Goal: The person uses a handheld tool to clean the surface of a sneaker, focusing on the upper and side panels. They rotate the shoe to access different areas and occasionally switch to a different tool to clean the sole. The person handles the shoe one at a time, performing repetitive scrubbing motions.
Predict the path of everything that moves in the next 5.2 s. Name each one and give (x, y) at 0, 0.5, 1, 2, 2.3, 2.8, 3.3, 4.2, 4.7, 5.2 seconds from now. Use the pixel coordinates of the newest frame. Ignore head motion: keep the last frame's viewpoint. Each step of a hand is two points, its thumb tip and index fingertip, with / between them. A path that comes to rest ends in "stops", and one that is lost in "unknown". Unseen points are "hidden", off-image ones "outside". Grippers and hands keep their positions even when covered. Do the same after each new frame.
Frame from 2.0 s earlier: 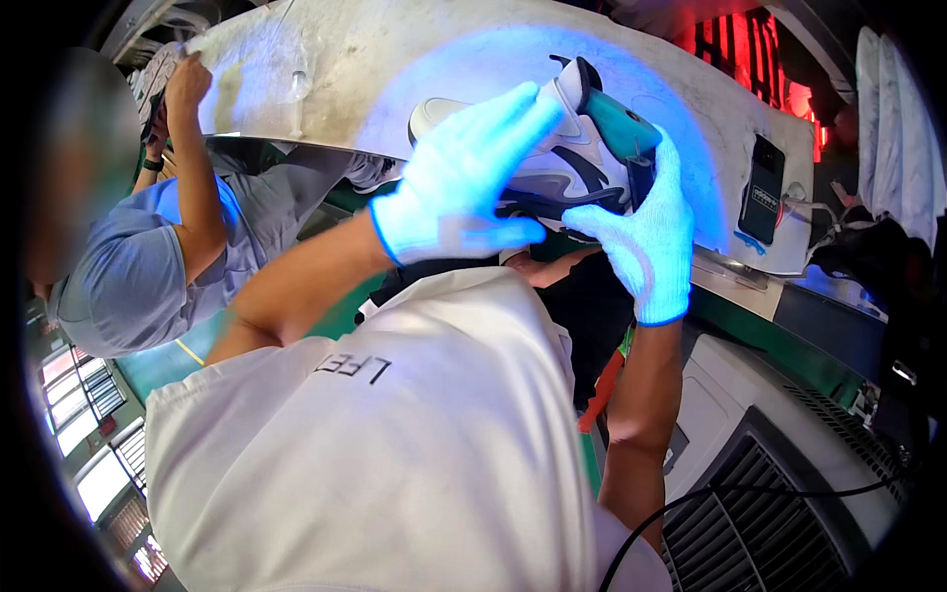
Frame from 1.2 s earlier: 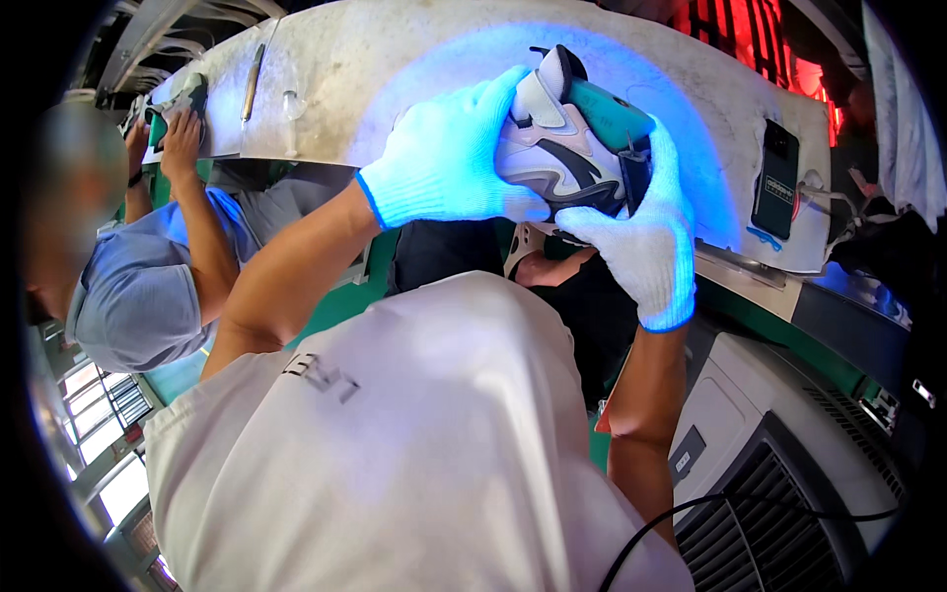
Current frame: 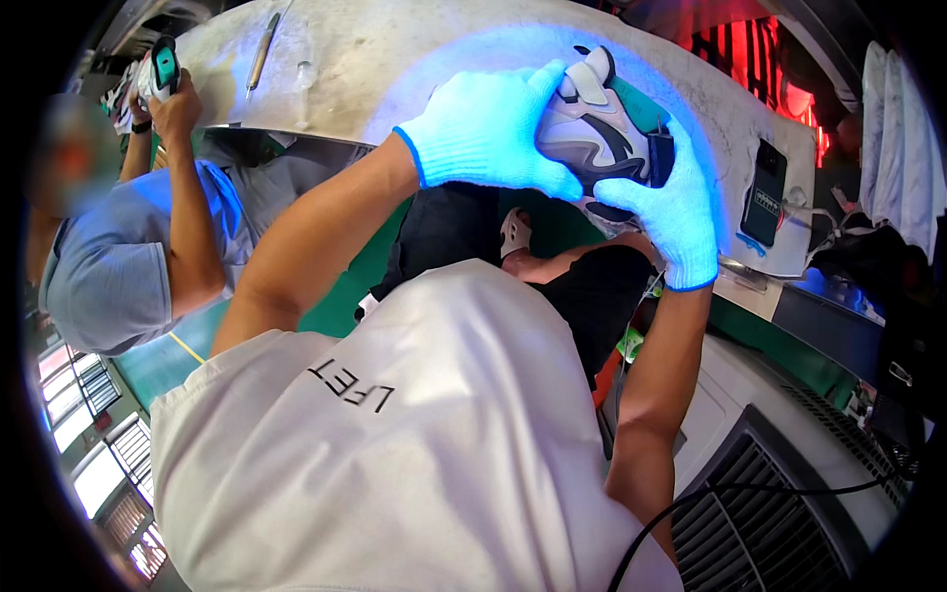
white and grey sneaker with black sole on a green last: (580, 136) (578, 148) (554, 163) (546, 177) (541, 175) (562, 183) (567, 175) (541, 157) (536, 158) (524, 163)
black handheld scraper tool: (660, 160) (694, 233) (634, 216) (613, 239) (638, 214) (665, 195) (659, 173) (624, 182) (636, 139) (675, 162)
left hand: (566, 187)/(559, 77) (561, 187)/(556, 85) (542, 205)/(552, 86) (541, 224)/(541, 96) (529, 212)/(516, 115) (556, 243)/(569, 175) (575, 247)/(577, 182) (559, 207)/(570, 184) (526, 218)/(549, 195) (531, 238)/(545, 220)
right hand: (597, 185)/(648, 111) (713, 187)/(696, 193) (646, 166)/(628, 155) (673, 208)/(655, 200) (650, 183)/(632, 180) (642, 154)/(620, 155) (630, 132)/(600, 136) (581, 137)/(551, 134) (608, 105)/(604, 116) (549, 143)/(538, 146)

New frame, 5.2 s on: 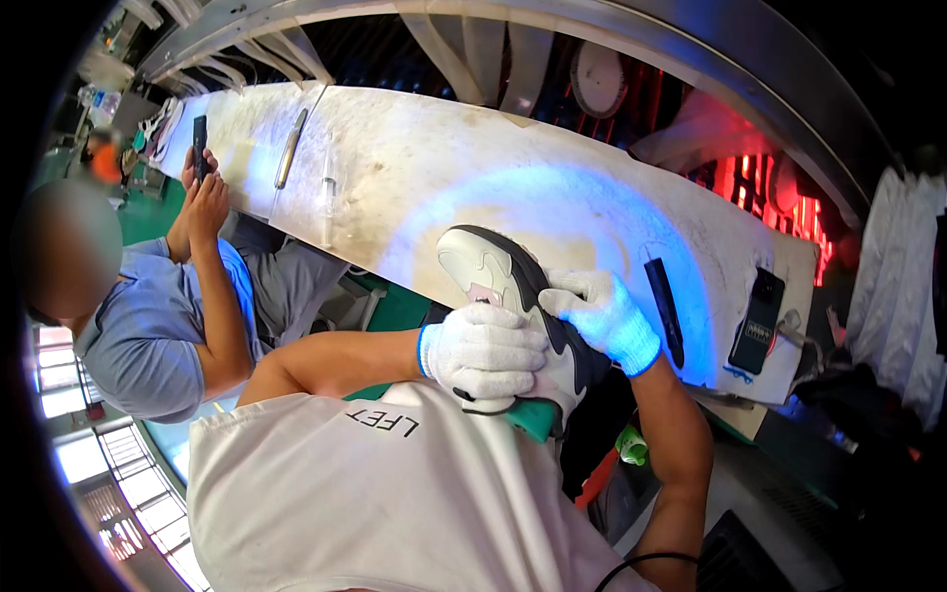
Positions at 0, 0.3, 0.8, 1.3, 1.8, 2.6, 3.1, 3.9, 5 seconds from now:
white and grey sneaker with black sole on a green last: (518, 318) (525, 311) (519, 306) (583, 277) (580, 451) (589, 445) (620, 444) (581, 443) (573, 284)
left hand: (517, 390)/(528, 379) (527, 388)/(542, 377) (540, 390)/(554, 380) (519, 225)/(503, 200) (582, 421)/(600, 399) (591, 419)/(608, 401) (613, 420)/(625, 394) (575, 348)/(603, 365) (540, 341)/(536, 231)
right hand: (544, 296)/(536, 292) (538, 262)/(536, 277) (475, 223)/(480, 234) (580, 350)/(625, 294) (551, 487)/(600, 469) (576, 488)/(613, 472) (661, 471)/(653, 445) (578, 482)/(583, 456) (582, 322)/(628, 255)

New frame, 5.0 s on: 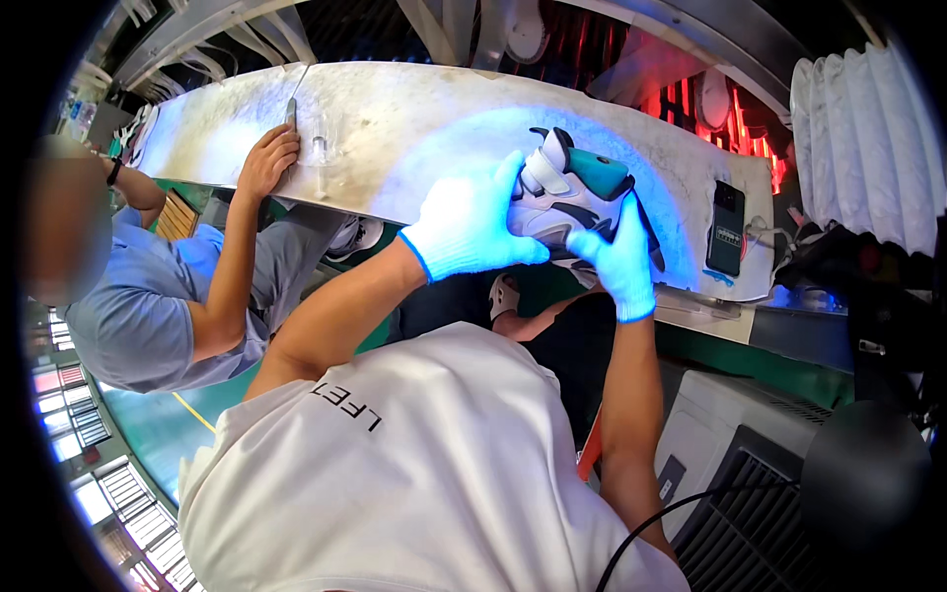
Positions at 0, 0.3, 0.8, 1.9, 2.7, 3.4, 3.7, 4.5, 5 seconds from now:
white and grey sneaker with black sole on a green last: (555, 200) (553, 203) (557, 197) (550, 179) hidden hidden hidden hidden hidden
black handheld scraper tool: (648, 232) (648, 232) (631, 213) (663, 218) (663, 234) stops
clear plastic syringe: (320, 152) (320, 152) (320, 152) (320, 152) (333, 154) (342, 154) (347, 161) (616, 279) (738, 294)
left hand: (532, 253)/(517, 158) (544, 250)/(528, 170) (551, 240)/(529, 148) (527, 226)/(530, 160) (317, 135)/(304, 119) (331, 119)/(320, 122) (340, 123)/(325, 132) (639, 244)/(628, 247) (731, 217)/(738, 212)
right hand: (568, 232)/(599, 175) (556, 253)/(599, 190) (626, 214)/(656, 190) (643, 214)/(658, 207) unknown

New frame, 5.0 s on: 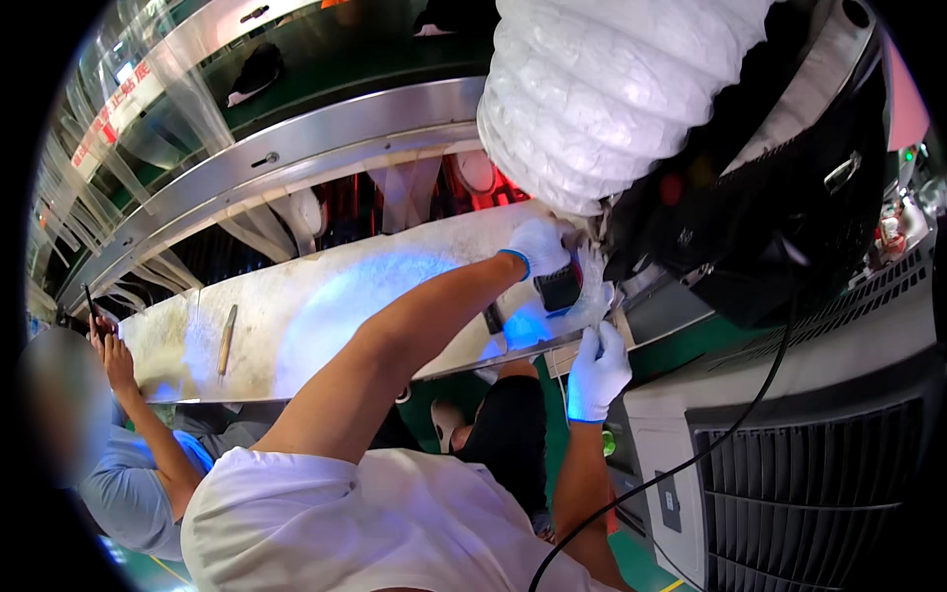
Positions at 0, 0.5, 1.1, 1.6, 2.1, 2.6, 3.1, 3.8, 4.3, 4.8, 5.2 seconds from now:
clear plastic syringe: (607, 308) (586, 282) hidden hidden hidden (566, 265) stops
white laced sneaker upper on a green last: hidden hidden hidden hidden (297, 258) (300, 309) (301, 316) (294, 316) (298, 316) (297, 315) (295, 300)
left hand: (564, 249)/(571, 240) (559, 269)/(564, 261) (346, 225)/(335, 218) (325, 193)/(316, 196) (301, 285)/(298, 259) (315, 365)/(275, 339) (323, 373)/(279, 343) (313, 364)/(275, 338) (314, 364)/(277, 338) (315, 364)/(276, 336) (308, 355)/(277, 321)
right hand: (592, 330)/(602, 325) (597, 311)/(602, 302) (310, 149)/(307, 108) (281, 88)/(286, 78) (295, 69)/(294, 43) (432, 35)/(439, 16) (453, 13)/(463, 1) (360, 120)/(373, 102) (442, 145)/(454, 127) (385, 147)/(385, 138) (322, 290)/(318, 286)

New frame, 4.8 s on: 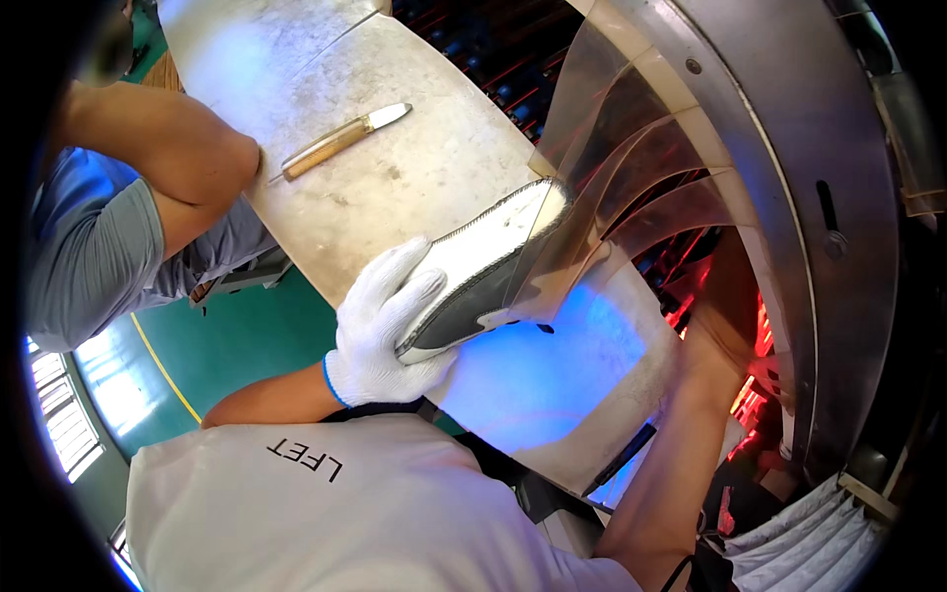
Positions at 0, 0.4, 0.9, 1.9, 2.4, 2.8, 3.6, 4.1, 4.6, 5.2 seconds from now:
white laced sneaker upper on a green last: (496, 266) (517, 247) (482, 395) (505, 419) (550, 513) (546, 546) (532, 540) (535, 535) (532, 539) (545, 533)
black and pink shoe sole: hidden hidden hidden (559, 408) (496, 553) (501, 562) (492, 570) (491, 569) (468, 570) (482, 559)
left hand: (446, 340)/(441, 271) (447, 316)/(457, 226) (429, 447)/(459, 389) (450, 447)/(478, 469) (526, 523)/(550, 509) (496, 559)/(509, 556) (493, 580)/(466, 562) (483, 580)/(478, 555) (465, 561)/(489, 536) (466, 565)/(510, 528)
right hand: (767, 243)/(774, 229) (579, 331)/(579, 314) (886, 169)/(895, 151) (514, 464)/(534, 461) (540, 564)/(573, 541) (523, 559)/(564, 553) (492, 558)/(516, 579) (486, 552)/(539, 568) (446, 560)/(531, 574) (455, 558)/(559, 546)

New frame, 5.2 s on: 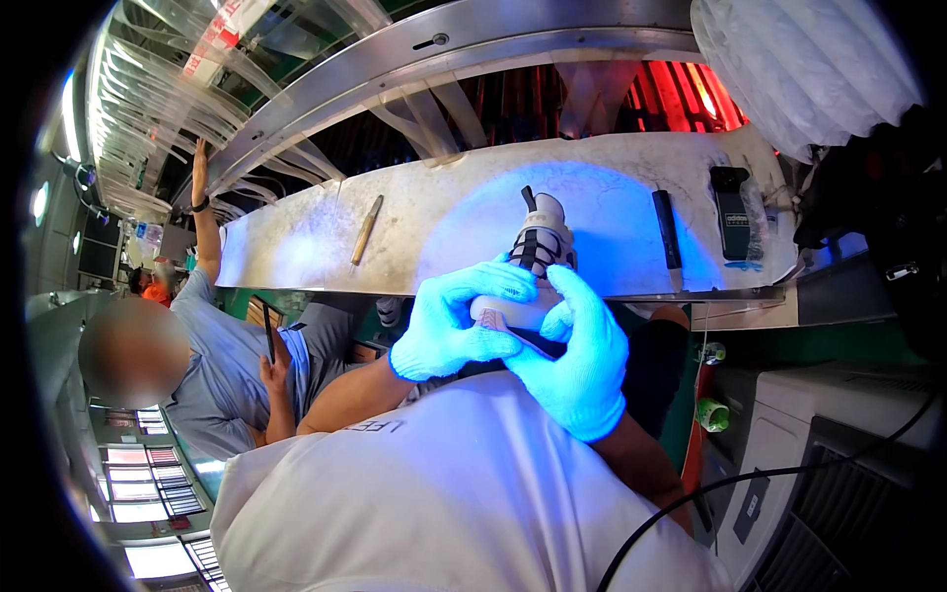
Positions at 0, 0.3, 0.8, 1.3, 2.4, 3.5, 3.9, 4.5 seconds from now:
white laced sneaker upper on a green last: (530, 266) (524, 263) (517, 255) (514, 251) (509, 239) (497, 236) (492, 273) (486, 271)
black and pink shoe sole: (521, 334) (511, 322) (501, 309) (508, 301) (497, 282) (471, 276) (479, 305) (474, 308)
left hand: (516, 352)/(524, 295) (504, 341)/(514, 289) (497, 323)/(488, 271) (478, 295)/(470, 250) (473, 289)/(474, 241) (485, 276)/(465, 234) (453, 321)/(469, 258) (440, 325)/(461, 263)
right hand: (490, 338)/(554, 269) (485, 332)/(540, 268) (466, 315)/(515, 265) (494, 322)/(540, 268) (489, 304)/(526, 278) (471, 294)/(512, 245) (483, 332)/(522, 285) (481, 327)/(522, 275)

